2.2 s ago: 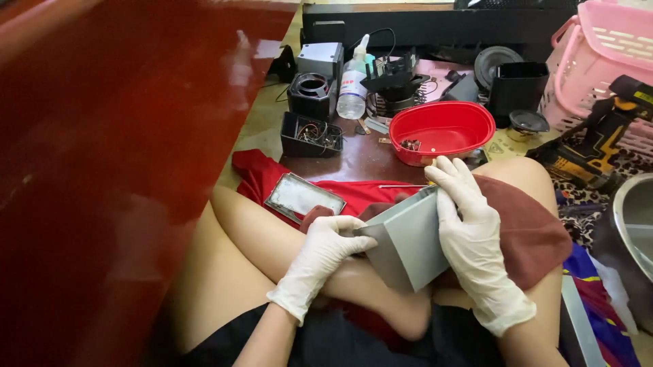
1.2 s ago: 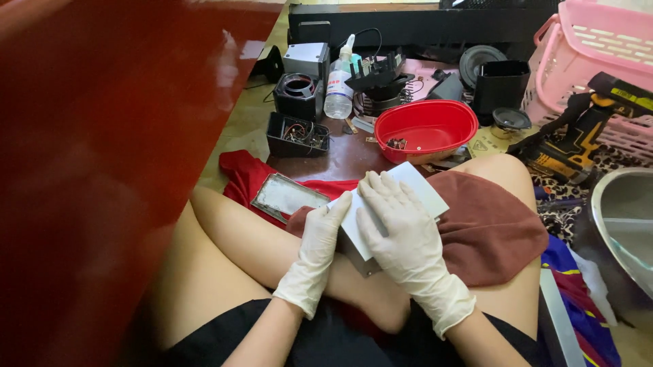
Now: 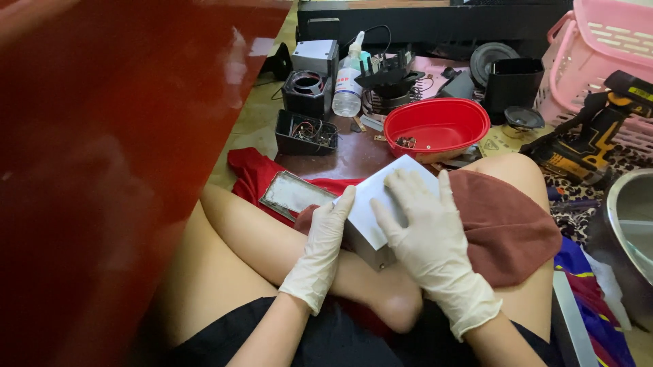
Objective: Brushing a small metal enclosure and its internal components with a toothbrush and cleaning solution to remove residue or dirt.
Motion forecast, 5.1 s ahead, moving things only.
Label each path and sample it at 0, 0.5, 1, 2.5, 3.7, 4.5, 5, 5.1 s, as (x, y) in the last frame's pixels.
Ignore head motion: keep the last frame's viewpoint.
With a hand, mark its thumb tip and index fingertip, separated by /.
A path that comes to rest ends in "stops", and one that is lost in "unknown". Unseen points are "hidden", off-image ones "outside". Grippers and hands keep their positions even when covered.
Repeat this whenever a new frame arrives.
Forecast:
gray box-shaped enclosure: (386, 209) (385, 210) (391, 207) (380, 200) (393, 203) (402, 208) stops
left hand: (348, 193)/(359, 209) (366, 194)/(359, 210) (365, 195)/(357, 213) (356, 191)/(358, 200) (351, 199)/(332, 185) (339, 191)/(360, 198) (342, 190)/(365, 192) (342, 191)/(363, 193)
right hand: (378, 212)/(390, 178) (372, 213)/(383, 182) (359, 228)/(359, 202) (370, 118)/(372, 128) (418, 149)/(398, 148) (439, 134)/(422, 151) (449, 151)/(387, 146) (446, 161)/(387, 143)

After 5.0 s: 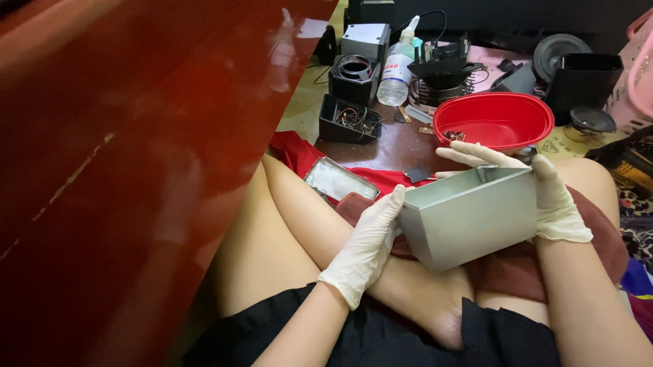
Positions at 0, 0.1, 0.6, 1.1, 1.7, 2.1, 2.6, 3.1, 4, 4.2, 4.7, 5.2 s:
gray box-shaped enclosure: (469, 217) (469, 218) (492, 197) (465, 219) (492, 200) (613, 163) (616, 170) (611, 167) (615, 171) (559, 158) (430, 187) (452, 171)
teal and white toothbrush: hidden hidden hidden hidden outside outside outside outside outside outside (539, 159) (494, 169)
left hand: (399, 189)/(421, 192) (397, 190)/(419, 194) (362, 177)/(412, 195) (387, 158)/(440, 195) (457, 165)/(463, 183) (588, 126)/(588, 148) (589, 134)/(590, 158) (608, 121)/(581, 156) (606, 133)/(582, 157) (526, 132)/(541, 146) (406, 167)/(411, 186) (452, 149)/(428, 169)
right hand: (538, 157)/(455, 145) (535, 169)/(455, 142) (579, 181)/(512, 135) (536, 186)/(457, 144) (619, 156)/(576, 143) outside outside outside outside outside (626, 98)/(597, 99) (535, 117)/(519, 121)

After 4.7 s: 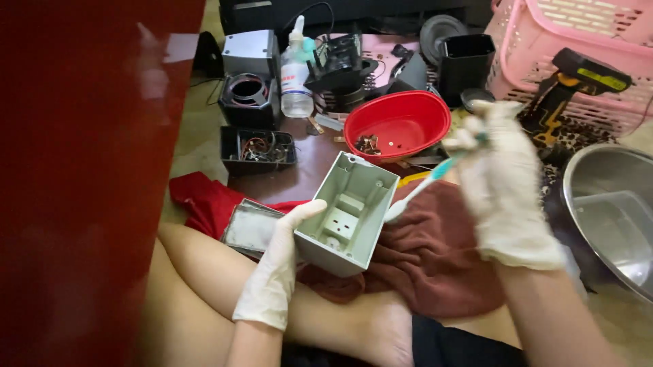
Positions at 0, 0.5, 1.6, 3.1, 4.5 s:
gray box-shaped enclosure: (345, 214) (361, 200) (444, 134) (412, 141) (393, 133)
teal and white toothbrush: (439, 171) (403, 176) (494, 118) (486, 108) (470, 106)
left hand: (314, 205)/(328, 210) (353, 186)/(339, 192) (456, 124)/(394, 135) (400, 133)/(357, 136) (373, 120)/(329, 111)
right hand: (504, 105)/(480, 106) (431, 120)/(418, 123) (500, 95)/(497, 97) (488, 78)/(468, 85) (476, 70)/(449, 79)

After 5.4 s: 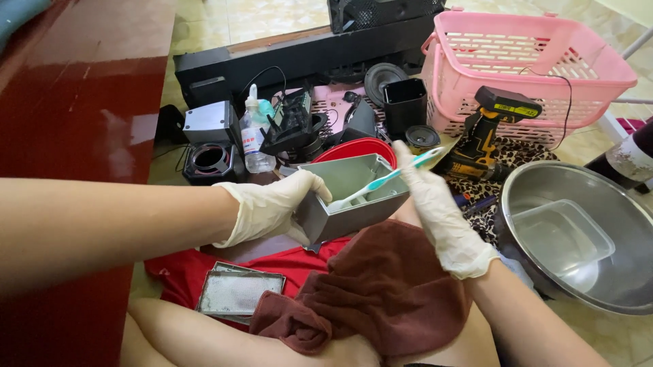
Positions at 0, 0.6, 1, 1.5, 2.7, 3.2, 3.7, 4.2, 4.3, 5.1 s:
gray box-shaped enclosure: (350, 198) (353, 213) (351, 215) (353, 221) (350, 216) (331, 237) (328, 221) (339, 221) (332, 230) (340, 211)
teal and white toothbrush: (386, 178) (390, 191) (410, 204) (399, 212) (403, 205) (389, 206) (388, 199) (395, 198) (388, 206) (405, 190)
left hand: (332, 201)/(312, 193) (336, 214)/(318, 206) (335, 219)/(319, 214) (336, 224)/(323, 223) (334, 222)/(321, 220) (321, 238)/(302, 238) (317, 221)/(295, 210) (325, 223)/(306, 213) (316, 229)/(297, 223) (329, 216)/(307, 205)
right hand: (400, 144)/(394, 159) (401, 164)/(399, 160) (417, 185)/(420, 182) (394, 201)/(397, 192) (416, 186)/(415, 192) (397, 186)/(397, 197) (396, 183)/(396, 190) (402, 177)/(403, 192) (399, 189)/(393, 191) (411, 163)/(412, 173)

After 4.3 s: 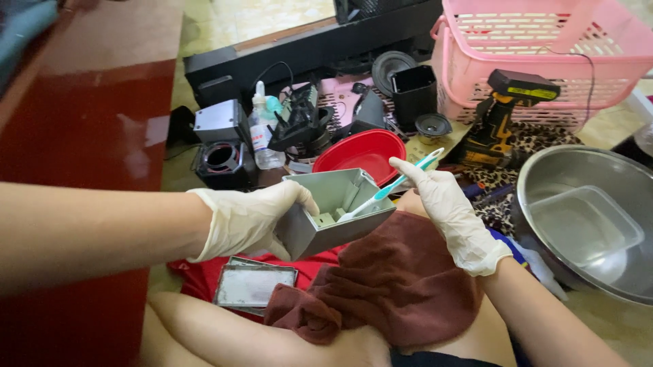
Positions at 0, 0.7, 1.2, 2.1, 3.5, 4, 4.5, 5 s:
gray box-shaped enclosure: (334, 212) (341, 194) (344, 200) (352, 209) (319, 230) (329, 206) (346, 206) (329, 208)
teal and white toothbrush: (390, 189) (407, 172) (392, 183) (387, 188) (365, 198) (376, 187) (377, 189) (363, 188)
left hand: (317, 211)/(299, 207) (330, 199)/(310, 189) (330, 203)/(313, 193) (337, 214)/(321, 209) (305, 249)/(291, 232) (319, 210)/(301, 198) (332, 209)/(316, 200) (313, 215)/(292, 205)
right hand: (400, 171)/(395, 174) (411, 144)/(414, 155) (401, 160)/(402, 150) (392, 164)/(398, 171) (372, 169)/(385, 181) (404, 149)/(405, 175) (409, 160)/(408, 175) (392, 153)/(392, 178)

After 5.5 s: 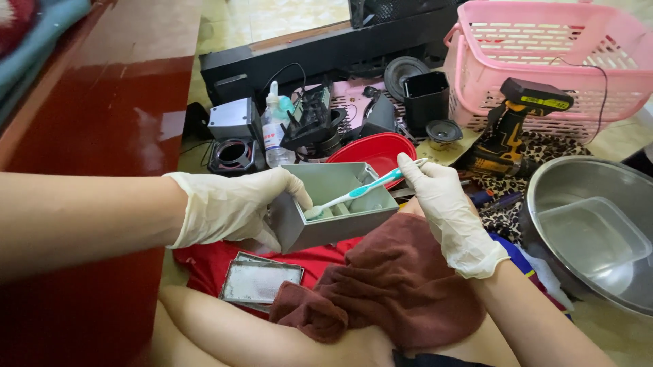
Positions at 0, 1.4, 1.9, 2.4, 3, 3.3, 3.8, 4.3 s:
gray box-shaped enclosure: (333, 206) (359, 204) (356, 245) (360, 292) (337, 310) (333, 300) (334, 297) (337, 291)
teal and white toothbrush: (365, 189) (386, 191) (387, 236) (382, 278) (347, 303) (328, 331) (332, 342) (332, 342)
left hand: (307, 222)/(293, 205) (345, 207)/(328, 196) (335, 226)/(338, 233) (315, 287)/(320, 272) (318, 297)/(313, 291) (314, 297)/(306, 280) (315, 296)/(311, 276) (313, 290)/(313, 280)
right hand: (397, 153)/(395, 174) (414, 164)/(417, 187) (407, 219)/(410, 222) (391, 255)/(397, 261) (351, 279)/(355, 288) (328, 294)/(339, 310) (317, 307)/(334, 322) (321, 301)/(337, 321)

